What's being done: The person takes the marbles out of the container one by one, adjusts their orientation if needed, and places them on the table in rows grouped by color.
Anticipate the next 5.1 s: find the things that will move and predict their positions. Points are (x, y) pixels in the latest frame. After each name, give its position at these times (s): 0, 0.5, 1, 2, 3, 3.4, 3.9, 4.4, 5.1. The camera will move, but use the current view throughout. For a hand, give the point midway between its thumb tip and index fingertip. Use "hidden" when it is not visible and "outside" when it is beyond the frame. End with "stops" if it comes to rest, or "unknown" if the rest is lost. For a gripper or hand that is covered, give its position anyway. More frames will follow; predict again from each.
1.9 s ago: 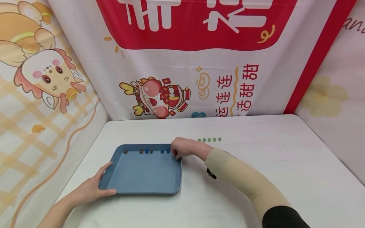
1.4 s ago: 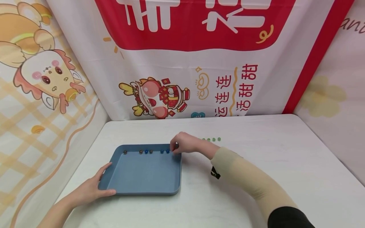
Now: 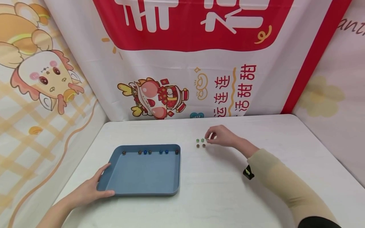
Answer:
right hand: (203, 140) (207, 144) (205, 146) (193, 140) (171, 151) (169, 153) stops

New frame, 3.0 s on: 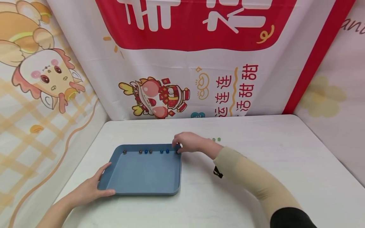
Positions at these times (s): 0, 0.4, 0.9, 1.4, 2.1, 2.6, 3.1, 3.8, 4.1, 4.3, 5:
brown marble: (178, 152) hidden hidden hidden hidden hidden hidden (174, 158) (174, 157) (175, 154) (195, 140)
right hand: (172, 151) (170, 153) (171, 155) (171, 155) (170, 153) (170, 152) (170, 157) (172, 162) (171, 158) (171, 153) (192, 143)

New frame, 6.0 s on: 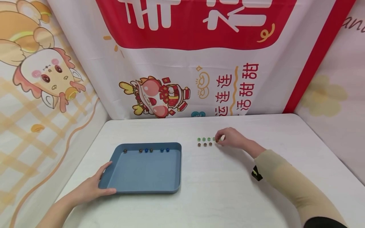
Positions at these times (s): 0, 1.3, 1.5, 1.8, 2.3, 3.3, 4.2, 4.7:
right hand: (213, 142) (206, 140) (197, 136) (181, 135) (156, 149) (147, 156) (151, 154) (153, 157)

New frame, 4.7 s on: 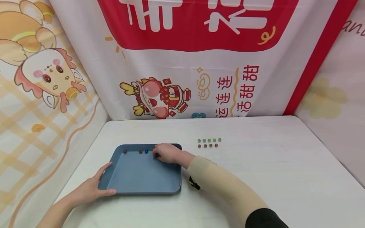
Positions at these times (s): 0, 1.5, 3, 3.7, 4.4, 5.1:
brown marble: (155, 156) (184, 145) (222, 144) stops
right hand: (153, 158) (180, 146) (219, 144) (216, 138) (172, 135) (138, 153)

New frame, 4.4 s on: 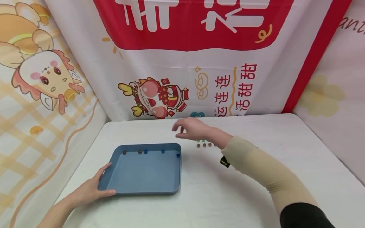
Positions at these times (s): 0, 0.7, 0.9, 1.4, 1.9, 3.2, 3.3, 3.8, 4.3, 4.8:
brown marble: (140, 152) (140, 152) (140, 152) hidden hidden (139, 156) (138, 156) (141, 150) (154, 147) (182, 140)
right hand: (171, 135) (137, 153) (132, 153) (132, 156) (134, 155) (137, 156) (136, 154) (138, 151) (152, 150) (178, 142)

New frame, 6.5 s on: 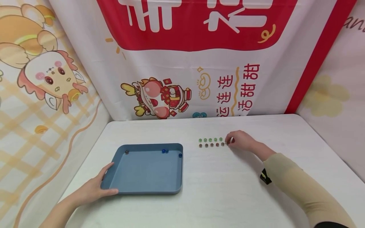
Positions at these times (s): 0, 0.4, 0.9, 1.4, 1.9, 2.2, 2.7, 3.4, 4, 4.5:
right hand: (224, 144) (224, 144) (219, 135) (191, 132) (169, 133) (155, 137) (137, 144) (129, 153) (124, 156) (124, 157)

